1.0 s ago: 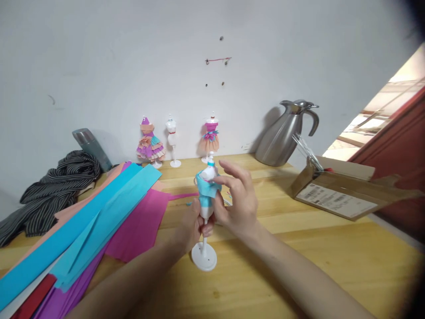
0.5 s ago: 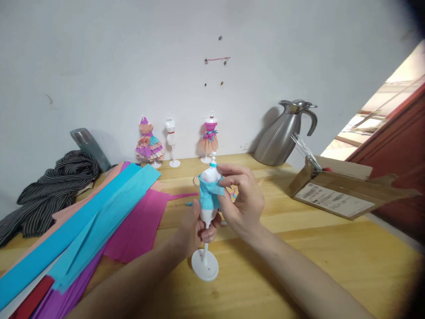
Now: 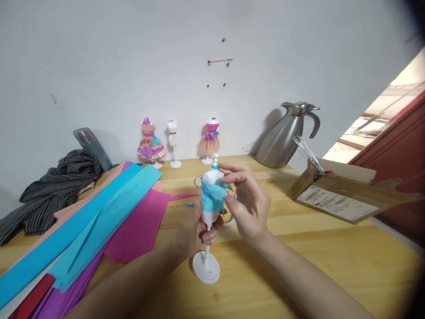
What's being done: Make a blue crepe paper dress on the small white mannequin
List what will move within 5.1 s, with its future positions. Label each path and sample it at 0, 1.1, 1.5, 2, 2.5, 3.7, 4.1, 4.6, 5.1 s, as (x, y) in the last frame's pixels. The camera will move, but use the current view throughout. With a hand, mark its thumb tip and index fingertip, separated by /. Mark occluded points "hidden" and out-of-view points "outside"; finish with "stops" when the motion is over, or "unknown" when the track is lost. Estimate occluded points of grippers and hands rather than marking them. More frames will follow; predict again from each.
small white mannequin with blue paper bodice: (211, 211) (206, 209) (207, 211) (208, 212) (201, 202) (197, 192) (193, 194) (200, 189) (194, 199)
left hand: (196, 199)/(217, 223) (193, 197)/(222, 215) (192, 197)/(216, 226) (195, 198)/(218, 224) (188, 192)/(211, 209) (193, 192)/(198, 199) (206, 198)/(192, 194) (193, 191)/(192, 186) (178, 181)/(182, 179)
right hand: (226, 195)/(224, 186) (235, 187)/(230, 177) (217, 187)/(216, 178) (220, 189)/(216, 180) (222, 196)/(218, 205) (204, 196)/(199, 190) (196, 197)/(195, 186) (201, 188)/(205, 181) (195, 196)/(200, 189)

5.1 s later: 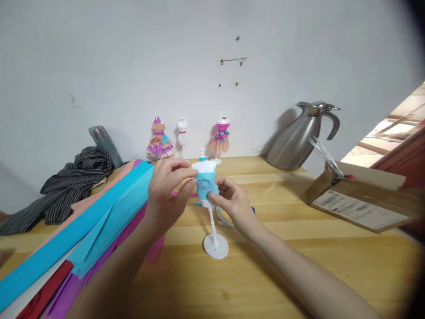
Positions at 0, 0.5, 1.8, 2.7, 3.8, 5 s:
small white mannequin with blue paper bodice: (207, 197) (204, 204) (202, 209) (210, 189) (210, 189) (205, 193)
left hand: (193, 178)/(197, 176) (197, 183)/(199, 185) (196, 175)/(194, 182) (200, 186)/(207, 182) (209, 187)/(211, 182) (203, 182)/(205, 182)
right hand: (208, 193)/(212, 187) (203, 203)/(204, 198) (198, 208)/(199, 203) (212, 190)/(214, 182) (212, 189)/(218, 186) (210, 186)/(207, 179)

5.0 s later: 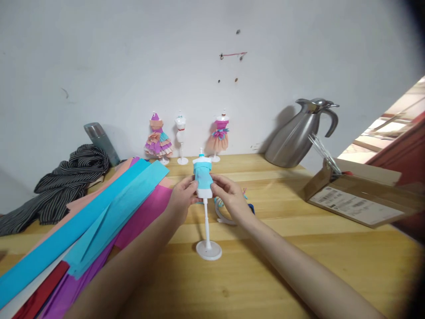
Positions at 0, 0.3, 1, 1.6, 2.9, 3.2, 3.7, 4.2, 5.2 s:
small white mannequin with blue paper bodice: (205, 191) (198, 190) (195, 191) (196, 183) (206, 239) stops
white tape roll: (224, 212) (224, 212) (224, 212) (224, 212) (224, 212) (224, 212) (227, 214) (217, 195) (219, 190)
left hand: (203, 180)/(204, 179) (197, 178)/(201, 178) (199, 184)/(202, 182) (191, 175)/(192, 178) (173, 167)/(174, 159) (198, 178)/(199, 180) (210, 206)/(212, 212) (204, 192)/(195, 205) (204, 197)/(201, 206)
right hand: (210, 184)/(207, 176) (211, 184)/(206, 176) (209, 189)/(201, 183) (199, 218)/(204, 221) (236, 259)/(249, 264) (241, 217)/(242, 220) (242, 223)/(236, 223) (235, 202)/(231, 205) (241, 201)/(237, 204)

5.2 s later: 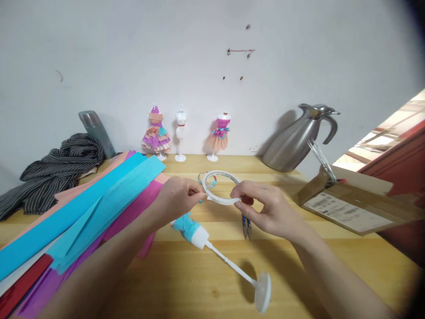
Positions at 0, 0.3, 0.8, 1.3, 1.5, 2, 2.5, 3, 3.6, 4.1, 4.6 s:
white tape roll: (221, 187) (221, 192) (219, 195) (225, 189) (226, 182) (221, 179) (203, 163) (203, 165) (196, 158) (203, 163) (203, 165)
small blue paper scrap: hidden hidden hidden (213, 191) (212, 205) (226, 203) (230, 194) (230, 191) (229, 190) (228, 190) hidden
left hand: (200, 194)/(196, 204) (199, 198)/(198, 207) (200, 199)/(204, 186) (206, 203)/(211, 202) (212, 200)/(214, 197) (211, 190)/(210, 192) (200, 174)/(198, 178) (200, 175)/(200, 177) (197, 170)/(196, 172) (201, 175)/(198, 179) (202, 176)/(201, 179)
right hand: (238, 201)/(234, 204) (239, 206)/(235, 208) (236, 208)/(234, 209) (252, 185)/(253, 180) (227, 202)/(224, 192) (232, 194)/(237, 199) (245, 194)/(235, 188) (239, 194)/(233, 196) (236, 187)/(228, 184) (223, 193)/(225, 191) (241, 193)/(239, 194)

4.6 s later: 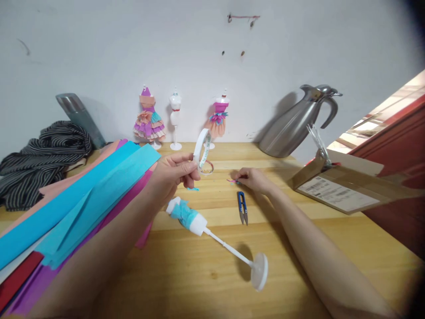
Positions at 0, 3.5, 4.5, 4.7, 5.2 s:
white tape roll: (202, 150) (201, 164) (182, 125) (187, 135) (195, 142)
blue thread snips: (242, 207) (242, 207) (242, 207) (242, 207) (254, 206)
strip of white tape: hidden hidden (227, 172) (212, 165) (212, 186)
left hand: (200, 164)/(198, 167) (202, 185)/(206, 185) (175, 145)/(161, 162) (178, 147)/(163, 162) (184, 153)/(167, 167)
right hand: (238, 180)/(236, 181) (272, 230)/(277, 222) (250, 189)/(251, 194) (254, 206)/(239, 201) (257, 210)/(257, 214)

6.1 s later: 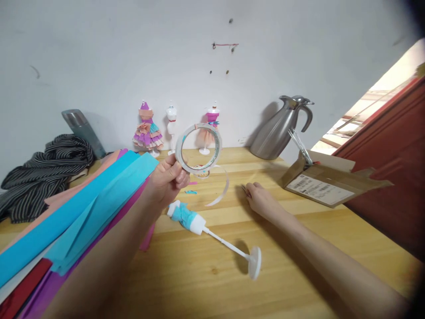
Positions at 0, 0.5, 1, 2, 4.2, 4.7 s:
white tape roll: (199, 148) (203, 155) (191, 146) (207, 158) (207, 157) (204, 161)
blue thread snips: (246, 190) (258, 182) (250, 193) (226, 180) (246, 189) (246, 189)
strip of white tape: (224, 190) (240, 197) (234, 193) (228, 219) hidden hidden
left hand: (186, 164)/(180, 168) (195, 166)/(187, 174) (188, 158)/(182, 160) (204, 170)/(199, 172) (200, 168)/(196, 172) (202, 175)/(201, 177)
right hand: (246, 194)/(244, 194) (252, 185)/(247, 194) (250, 195)/(237, 195) (230, 179)/(232, 183) unknown

